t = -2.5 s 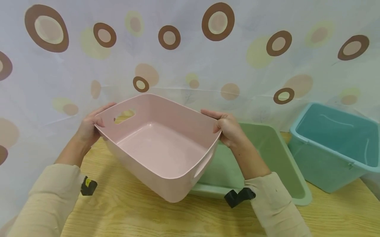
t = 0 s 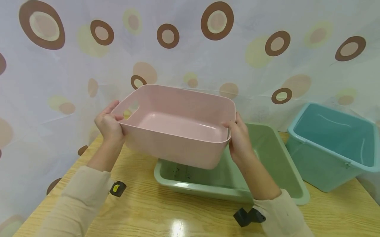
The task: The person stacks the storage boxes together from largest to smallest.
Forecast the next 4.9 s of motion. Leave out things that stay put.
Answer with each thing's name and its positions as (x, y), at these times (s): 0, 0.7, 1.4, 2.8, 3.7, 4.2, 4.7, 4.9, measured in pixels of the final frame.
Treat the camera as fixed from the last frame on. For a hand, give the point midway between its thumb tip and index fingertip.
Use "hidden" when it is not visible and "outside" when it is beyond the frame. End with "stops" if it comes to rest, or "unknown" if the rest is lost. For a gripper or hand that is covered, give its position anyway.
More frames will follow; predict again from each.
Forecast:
pink storage box with handle slots: (176, 126) (187, 127) (203, 125) (228, 132) (231, 143) (230, 148) (229, 151) (228, 151)
left hand: (127, 109) (136, 110) (151, 111) (175, 118) (180, 132) (181, 136) (183, 140) (183, 140)
right hand: (230, 115) (241, 124) (261, 123) (288, 127) (286, 140) (282, 147) (281, 150) (279, 151)

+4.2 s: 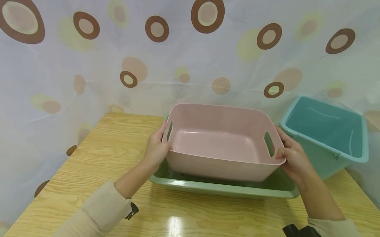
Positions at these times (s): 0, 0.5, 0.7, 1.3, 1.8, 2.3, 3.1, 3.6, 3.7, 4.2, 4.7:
pink storage box with handle slots: (223, 143) (222, 146) (221, 147) (220, 149) (220, 150) stops
left hand: (173, 133) (175, 137) (175, 137) (178, 139) (178, 142) (177, 143) (176, 144) (179, 135) (180, 132) (191, 123) (204, 119)
right hand: (275, 141) (273, 144) (272, 144) (269, 145) (268, 147) (269, 148) (270, 149) (271, 143) (274, 140) (294, 138) (320, 141)

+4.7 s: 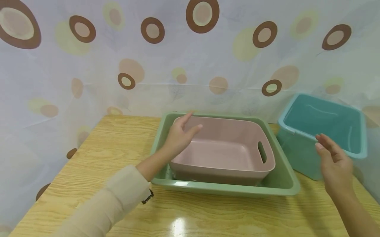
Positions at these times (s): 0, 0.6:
left hand: (201, 118) (220, 114)
right hand: (318, 138) (352, 145)

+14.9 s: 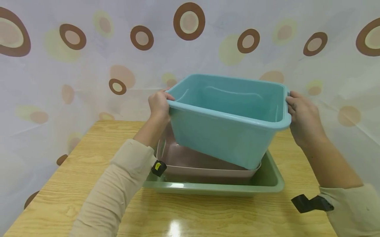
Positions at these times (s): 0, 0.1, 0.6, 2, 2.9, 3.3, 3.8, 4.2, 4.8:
blue storage box: (227, 118) (227, 117) (221, 113) (220, 111) (215, 118) (215, 120) (216, 123) (216, 128) (214, 133)
left hand: (179, 96) (178, 95) (175, 93) (173, 95) (167, 104) (167, 105) (168, 108) (170, 114) (171, 120)
right hand: (288, 94) (287, 94) (275, 96) (275, 105) (270, 110) (271, 111) (272, 115) (270, 120) (264, 126)

